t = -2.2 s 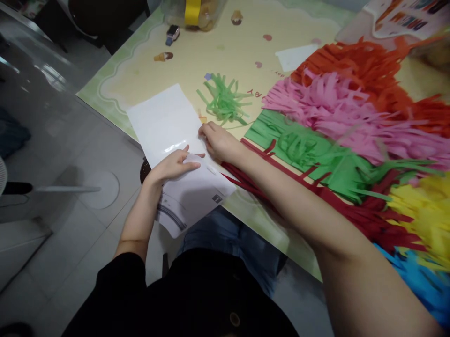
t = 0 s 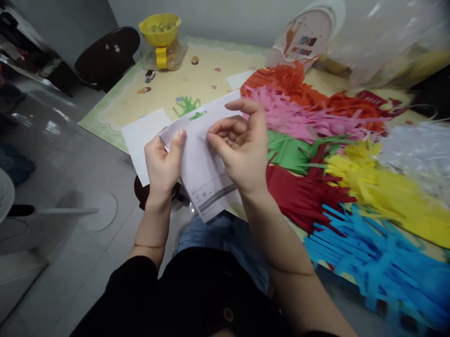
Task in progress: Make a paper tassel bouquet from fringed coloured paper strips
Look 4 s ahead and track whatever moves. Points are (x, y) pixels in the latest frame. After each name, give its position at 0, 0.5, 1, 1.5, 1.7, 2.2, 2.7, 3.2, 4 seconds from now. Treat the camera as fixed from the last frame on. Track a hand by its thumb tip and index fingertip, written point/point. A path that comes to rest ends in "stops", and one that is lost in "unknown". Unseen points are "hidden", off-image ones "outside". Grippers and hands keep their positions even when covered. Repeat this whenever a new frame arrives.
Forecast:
white printed paper packet: (204, 159) (222, 164) (180, 106) (165, 113) (160, 116) stops
left hand: (184, 130)/(185, 134) (187, 130)/(183, 130) (161, 111)/(158, 122) unknown
right hand: (205, 132)/(223, 108) (239, 133)/(274, 104) (222, 150)/(227, 136) (348, 192)/(339, 188) (315, 178)/(307, 174) (272, 202)/(269, 185) (272, 199)/(272, 186) (286, 185)/(281, 184) (290, 171)/(287, 172)

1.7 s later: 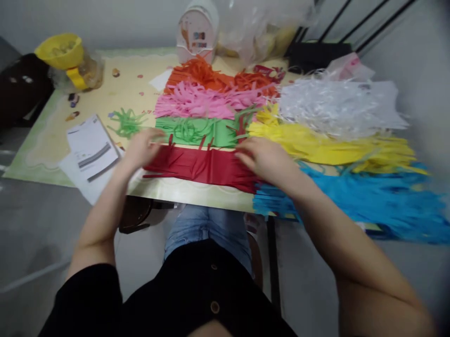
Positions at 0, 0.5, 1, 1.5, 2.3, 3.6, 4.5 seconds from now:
left hand: (157, 137)/(159, 137) (208, 185)/(212, 171) (208, 174)/(208, 172) (177, 163)/(177, 160) (198, 154)/(194, 154) (204, 158)/(204, 155) (204, 146)/(203, 149)
right hand: (238, 155)/(235, 153) (223, 185)/(217, 171) (220, 183)/(218, 171) (226, 167)/(224, 167) (226, 154)/(227, 154) (224, 160)/(220, 159) (226, 151)/(227, 150)

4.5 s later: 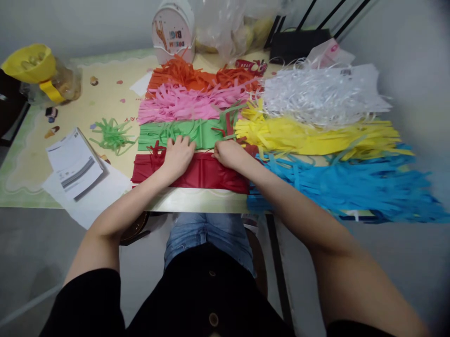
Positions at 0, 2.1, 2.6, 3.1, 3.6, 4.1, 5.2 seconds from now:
red fringed paper strip: (202, 168) (185, 132) (203, 152) (197, 146) (201, 138) (208, 150) (207, 158)
left hand: (192, 151)/(192, 153) (163, 131)/(167, 136) (170, 153)/(164, 165) (183, 155)/(172, 162) (175, 142)/(177, 149) (202, 160)/(196, 154) (183, 162)/(191, 168)
right hand: (215, 154)/(216, 152) (193, 184)/(190, 177) (238, 154)/(244, 161) (205, 152)/(217, 154) (224, 140)/(220, 140) (231, 162)/(219, 172) (227, 153)/(221, 157)

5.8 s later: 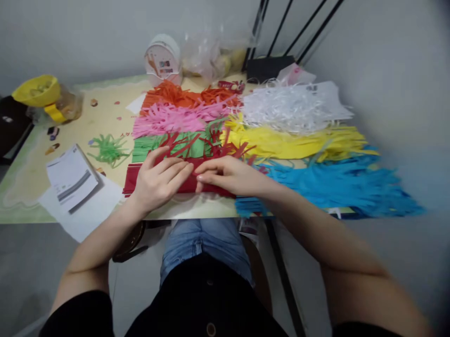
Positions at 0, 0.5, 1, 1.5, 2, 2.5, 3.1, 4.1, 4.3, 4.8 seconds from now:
red fringed paper strip: (195, 169) (189, 162) (191, 151) (153, 163) (162, 166) (172, 170) (174, 169) (214, 144) stops
left hand: (184, 174)/(194, 170) (183, 164)/(193, 156) (193, 154)/(198, 151) (134, 140)/(142, 154) (154, 148)/(158, 158) (165, 154)/(168, 163) (165, 157)/(170, 164) (251, 147)/(251, 151) (243, 149)/(242, 147) (240, 154)/(240, 153)
right hand: (195, 182)/(194, 186) (188, 172)/(188, 176) (192, 157)/(187, 157) (252, 127)/(248, 129) (259, 126)/(254, 127) (260, 137)/(255, 129) (253, 132)/(249, 130) (247, 157)/(243, 151) (253, 151)/(248, 146) (258, 132)/(256, 134)

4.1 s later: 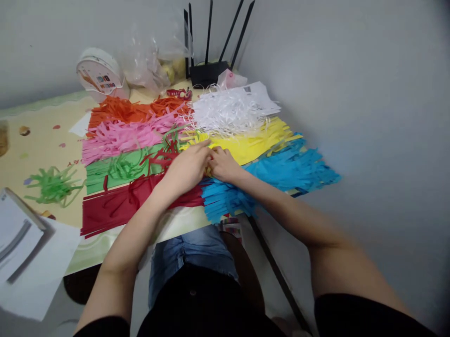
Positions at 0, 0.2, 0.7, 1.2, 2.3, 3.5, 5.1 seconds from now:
red fringed paper strip: (169, 164) (173, 157) (175, 153) (167, 155) (104, 211) (32, 308) (23, 320)
thin twist tie: hidden hidden hidden hidden (179, 143) (128, 202) (133, 200)
left hand: (203, 160)/(205, 163) (201, 159)/(201, 156) (200, 164)/(201, 162) (194, 154)/(196, 155) (141, 168)/(147, 172) (133, 206)/(132, 202) (128, 211)/(129, 211)
right hand: (207, 165)/(203, 159) (211, 159)/(206, 153) (212, 139)/(211, 140) (215, 139)/(213, 139) (180, 145)/(179, 140) (122, 215)/(136, 197) (126, 201)/(135, 199)

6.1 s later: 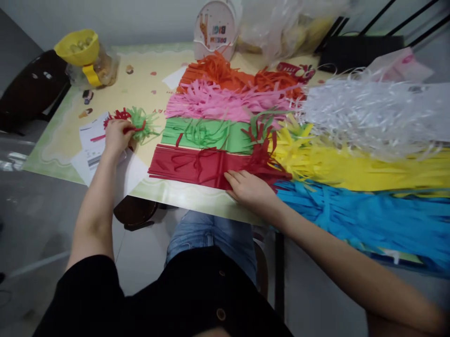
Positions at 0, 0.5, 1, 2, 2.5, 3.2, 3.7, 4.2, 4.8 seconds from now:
red fringed paper strip: (210, 167) (219, 164) (216, 163) (213, 153) (233, 56) (220, 134) (247, 95) (252, 104) (258, 114)
left hand: (136, 131)/(131, 131) (219, 183)/(218, 175) (207, 163)/(210, 159) (198, 149)/(203, 145) outside/(238, 24) (215, 118)/(213, 119) (200, 107)/(204, 97) (213, 97)/(212, 94) (212, 120)/(213, 121)
right hand: (227, 188)/(223, 175) (231, 175)/(231, 175) (211, 189)/(206, 175) (199, 186)/(205, 163) (197, 186)/(200, 180) (239, 156)/(246, 118) (298, 89)/(289, 77) (298, 100)/(300, 91) (333, 108)/(320, 123)

